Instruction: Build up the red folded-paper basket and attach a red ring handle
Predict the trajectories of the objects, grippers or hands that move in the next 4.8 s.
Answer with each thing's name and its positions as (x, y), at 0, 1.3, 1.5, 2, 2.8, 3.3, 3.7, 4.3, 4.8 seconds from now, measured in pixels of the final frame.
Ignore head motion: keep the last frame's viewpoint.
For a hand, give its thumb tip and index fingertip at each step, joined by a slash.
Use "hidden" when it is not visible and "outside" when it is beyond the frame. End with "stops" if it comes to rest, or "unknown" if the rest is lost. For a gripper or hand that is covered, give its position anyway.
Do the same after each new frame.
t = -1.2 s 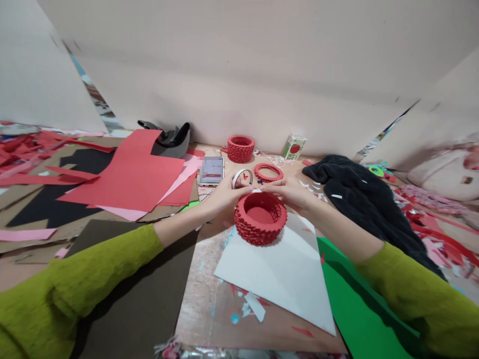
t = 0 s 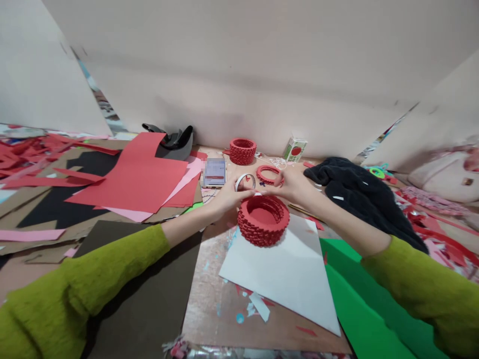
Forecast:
thin white tape roll: (245, 184) (252, 168) (253, 172) (251, 172) (255, 175) (230, 160) (239, 155) (258, 187) (259, 189)
left hand: (259, 192)/(251, 185) (263, 185)/(264, 173) (266, 188)/(266, 173) (268, 186)/(269, 185) (257, 179)/(259, 190) (238, 160)/(236, 172) (246, 156)/(251, 164) (271, 219)/(279, 196) (276, 225)/(281, 192)
right hand: (264, 192)/(277, 194) (265, 170)/(256, 159) (265, 173)/(255, 166) (266, 175)/(261, 160) (268, 172)/(267, 173) (293, 158)/(288, 162) (293, 192)/(285, 199) (279, 222)/(277, 228) (279, 222)/(276, 229)

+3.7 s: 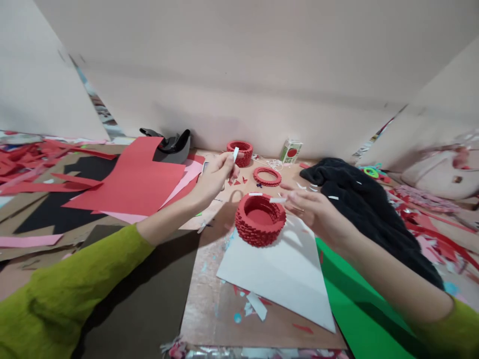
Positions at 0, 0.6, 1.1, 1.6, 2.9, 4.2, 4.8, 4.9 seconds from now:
thin white tape roll: (234, 159) (252, 189) (254, 191) (254, 192) (252, 193) (253, 171) (258, 173) (261, 174)
left hand: (240, 159)/(245, 167) (265, 219)/(273, 198) (270, 225)/(275, 193) (268, 229)/(274, 195) (270, 229)/(274, 195) (263, 190)/(269, 171) (260, 199)/(281, 181) (258, 200)/(285, 189)
right hand: (285, 193)/(279, 200) (273, 222)/(272, 228) (273, 223)/(271, 229) (271, 227)/(274, 233) (267, 226)/(272, 200) (261, 175)/(251, 165) (281, 157)/(274, 145) (283, 156)/(275, 146)

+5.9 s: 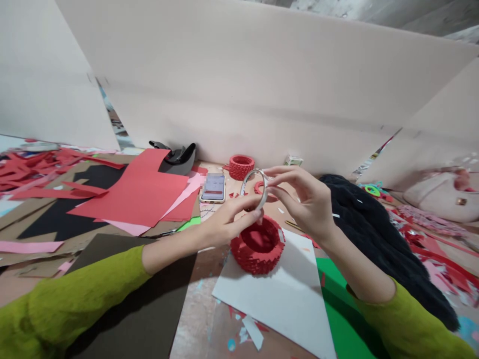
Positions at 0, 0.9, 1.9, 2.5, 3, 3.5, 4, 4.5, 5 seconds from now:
thin white tape roll: (254, 190) (251, 190) (239, 195) (241, 198) (241, 199) (242, 201) (242, 201) (248, 191) (253, 191)
left hand: (262, 212)/(263, 223) (256, 194)/(253, 207) (256, 211)/(252, 200) (255, 211)/(249, 203) (259, 214)/(250, 204) (257, 217)/(249, 208) (257, 216)/(247, 209) (258, 200)/(263, 193) (262, 197)/(265, 205)
right hand: (272, 190)/(269, 186) (271, 184)/(270, 187) (265, 208)/(264, 210) (260, 213)/(260, 213) (260, 214)/(261, 218) (262, 218)/(275, 224) (255, 216)/(261, 222) (259, 187)/(251, 178) (265, 184)/(262, 188)

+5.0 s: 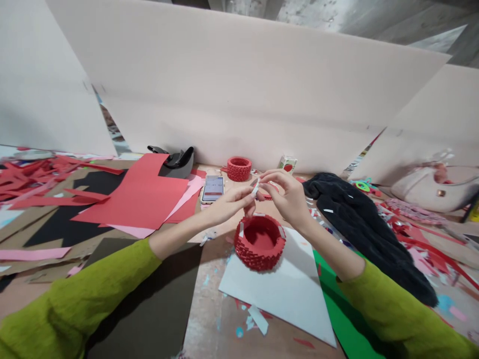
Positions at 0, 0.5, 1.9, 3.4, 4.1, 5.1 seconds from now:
thin white tape roll: (253, 190) (252, 196) (256, 212) (254, 213) (242, 187) (238, 200)
left hand: (262, 195)/(265, 203) (256, 200)/(266, 192) (268, 246)/(275, 213) (266, 252)/(272, 219) (249, 193)/(248, 198) (251, 207)/(262, 214)
right hand: (263, 184)/(261, 188) (267, 192)/(263, 197) (269, 248)/(269, 257) (265, 248)/(276, 214) (265, 245)/(271, 212) (257, 213)/(252, 215)

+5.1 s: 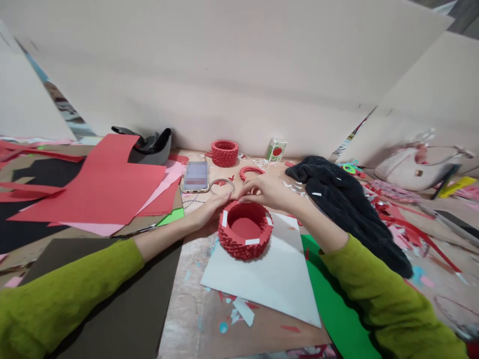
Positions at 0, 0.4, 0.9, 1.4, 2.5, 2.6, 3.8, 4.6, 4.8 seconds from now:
left hand: (236, 195)/(248, 202) (235, 198)/(246, 205) (234, 197)/(247, 204) (236, 197)/(247, 205) (237, 202)/(246, 207) (237, 202)/(246, 208) stops

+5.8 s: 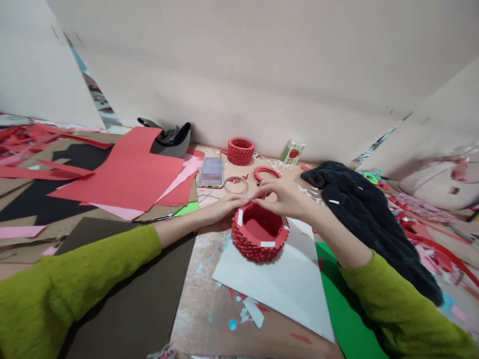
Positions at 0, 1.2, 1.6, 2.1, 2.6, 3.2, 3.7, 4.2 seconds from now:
left hand: (254, 200)/(257, 210) (253, 200)/(254, 210) (255, 200)/(264, 203) (254, 206)/(264, 202) (247, 190)/(262, 200) (254, 201)/(264, 200) stops
right hand: (256, 201)/(252, 205) (262, 194)/(262, 199) (306, 165)/(307, 174) (289, 182)/(290, 185) (262, 199)/(256, 199) (257, 196)/(256, 199) (257, 198)/(255, 200) (258, 200)/(257, 203)

